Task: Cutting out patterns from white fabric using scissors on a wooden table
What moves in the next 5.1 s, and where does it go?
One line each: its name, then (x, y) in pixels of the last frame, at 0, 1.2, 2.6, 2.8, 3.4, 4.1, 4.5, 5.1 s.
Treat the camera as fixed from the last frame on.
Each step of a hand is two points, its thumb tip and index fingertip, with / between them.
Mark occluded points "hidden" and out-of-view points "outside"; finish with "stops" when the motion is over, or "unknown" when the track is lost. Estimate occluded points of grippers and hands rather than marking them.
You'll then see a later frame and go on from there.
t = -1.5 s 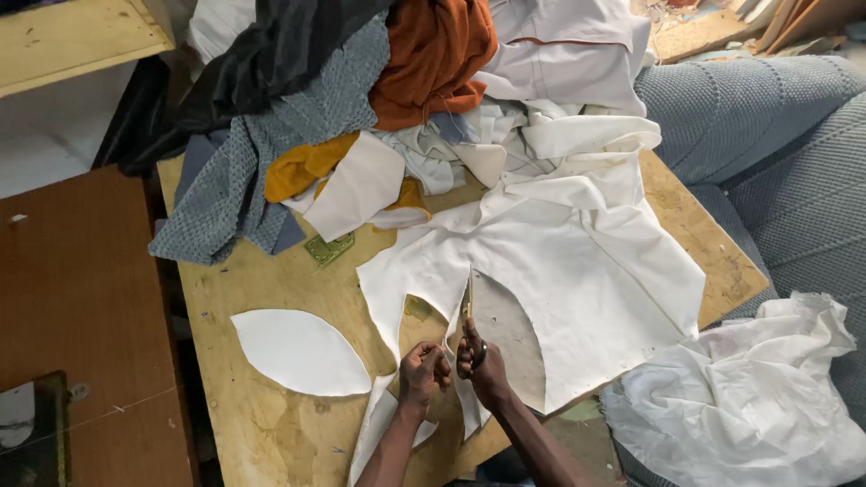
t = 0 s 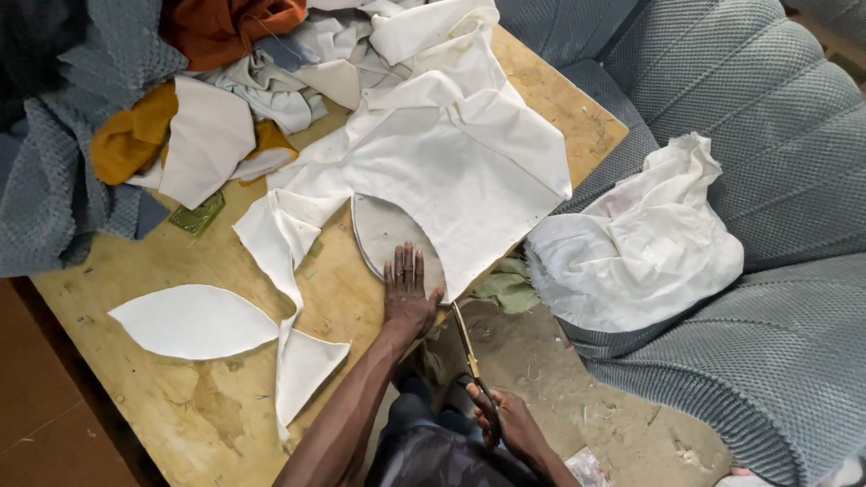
large tailor's scissors: (474, 368) (453, 354) (456, 360) (455, 358) (453, 349) (456, 343) (459, 340) (454, 333)
left hand: (445, 285)/(419, 246) (447, 291)/(436, 254) stops
right hand: (470, 387)/(483, 412) (444, 371)/(446, 397) (442, 375)/(466, 401) (442, 375)/(456, 401) (441, 366)/(461, 395) (442, 360)/(469, 386) (443, 356)/(469, 381) (441, 348)/(459, 372)

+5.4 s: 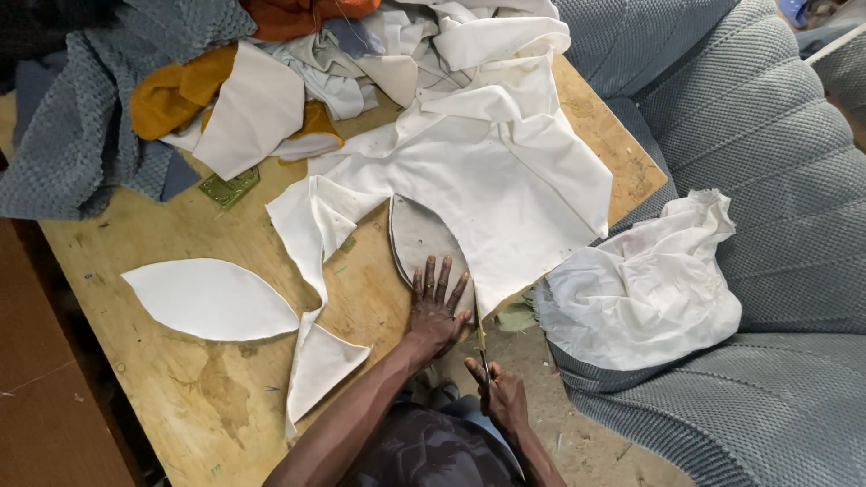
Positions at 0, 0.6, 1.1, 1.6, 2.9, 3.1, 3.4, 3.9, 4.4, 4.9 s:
large tailor's scissors: (482, 349) (489, 342) (491, 335) (491, 332) (483, 313) (484, 315) (485, 311) (478, 304) (473, 291) (484, 276)
left hand: (474, 311)/(468, 269) (473, 309)/(469, 269) (474, 311)/(466, 269) (475, 312)/(470, 270) (465, 260)/(454, 223) (468, 258)/(456, 224) (467, 258)/(455, 223) (466, 259)/(451, 223) (466, 259)/(451, 222) (463, 257)/(445, 219)
right hand: (468, 361)/(491, 389) (474, 352)/(502, 373) (479, 346)/(507, 368) (479, 348)/(513, 365) (486, 339)/(504, 346) (481, 345)/(504, 347) (480, 335)/(502, 336) (493, 338)/(501, 331) (494, 322)/(486, 320) (472, 297)/(498, 303)

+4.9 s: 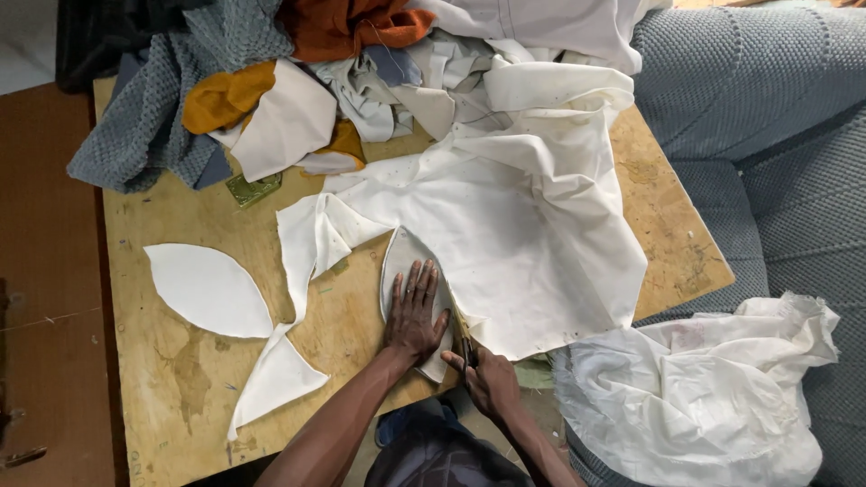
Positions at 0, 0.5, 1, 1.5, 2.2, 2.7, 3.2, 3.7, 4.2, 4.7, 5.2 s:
large tailor's scissors: (464, 335) (463, 330) (462, 323) (461, 317) (466, 310) (466, 300) (464, 299) (466, 299) (461, 287) (459, 281) (455, 277)
left hand: (449, 310)/(436, 267) (448, 311)/(436, 267) (447, 311)/(435, 269) (448, 312)/(436, 270) (445, 313)/(432, 270) (450, 310)/(433, 266) (435, 266)/(415, 234) stops
right hand: (444, 356)/(471, 369) (443, 350)/(460, 346) (448, 351)/(477, 360) (470, 349)/(478, 342) (480, 342)/(485, 333) (463, 321)/(498, 335) (457, 322)/(495, 329) (463, 325)/(493, 325) (464, 310)/(494, 313) (456, 307)/(495, 310) (457, 301)/(491, 301)

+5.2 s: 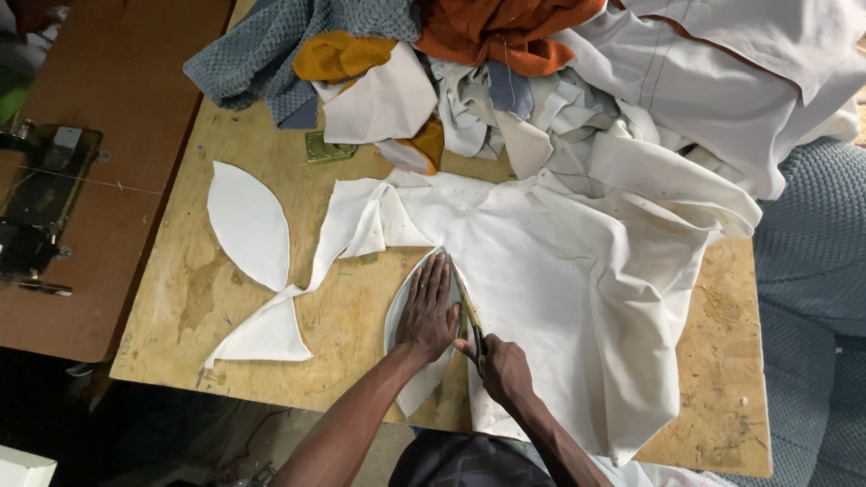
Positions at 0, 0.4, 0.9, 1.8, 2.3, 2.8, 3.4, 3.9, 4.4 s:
large tailor's scissors: (472, 319) (471, 308) (472, 302) (472, 286) (474, 286) (472, 283) (493, 336) (495, 392) (405, 388)
left hand: (455, 304)/(449, 263) (460, 305)/(448, 265) (460, 304)/(448, 264) (461, 302)/(446, 264) (461, 301)/(448, 264) (463, 302)/(447, 264) (457, 302)/(448, 261) (458, 304)/(448, 262) (370, 300)/(372, 284)
right hand: (463, 344)/(495, 360) (474, 341)/(486, 344) (477, 343)/(487, 344) (466, 313)/(500, 321) (467, 307)/(498, 315) (465, 299)/(497, 313) (499, 356)/(500, 385) (495, 416)/(497, 448) (406, 411)/(388, 439)

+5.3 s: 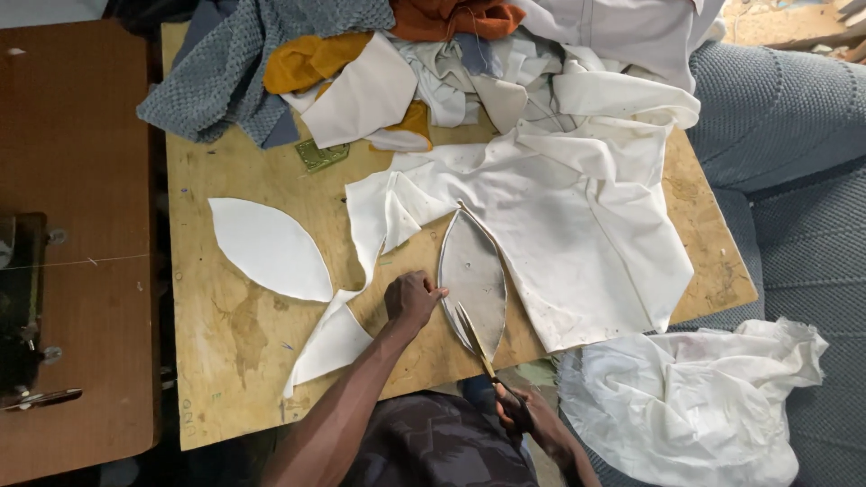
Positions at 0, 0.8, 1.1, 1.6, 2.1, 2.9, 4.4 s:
large tailor's scissors: (487, 368) (490, 391) (490, 389) (489, 385) (485, 379) (479, 380) (473, 368)
right hand: (492, 383)/(506, 416) (505, 416)/(511, 438) (496, 413)/(513, 433) (494, 411)/(515, 429) (490, 405)/(511, 429) (481, 401)/(502, 424) (476, 391)/(497, 416)

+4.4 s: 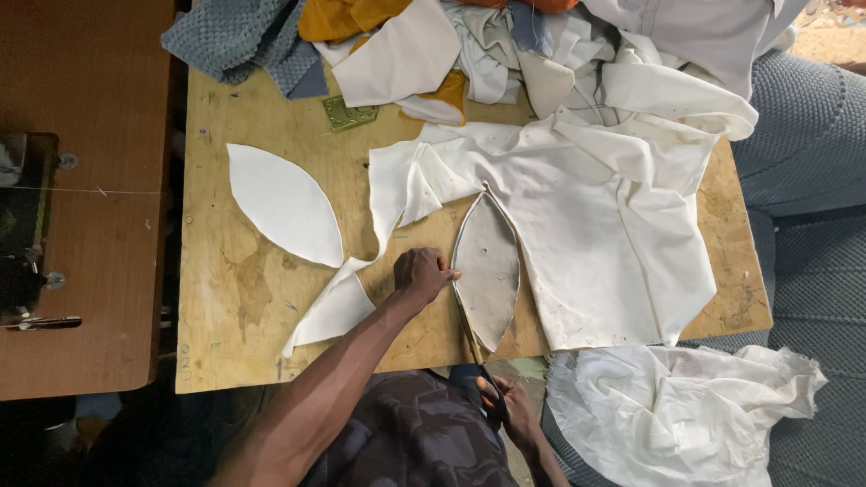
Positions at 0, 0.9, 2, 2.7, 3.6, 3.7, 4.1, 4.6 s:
large tailor's scissors: (476, 354) (474, 353) (471, 343) (467, 344) (464, 338) stops
left hand: (461, 271)/(444, 278) (464, 298)/(458, 305) (456, 295)/(455, 295) (454, 296)/(455, 302) (453, 301)/(450, 301) (453, 298)/(451, 298) (459, 285)/(452, 290) (457, 278)/(455, 282)
right hand: (477, 378)/(493, 405) (477, 379)/(488, 402) (473, 369)/(480, 395) (473, 369)/(475, 396) (467, 359)/(466, 385) (467, 357)/(465, 383) (460, 357)/(470, 383) (461, 360)/(459, 386)

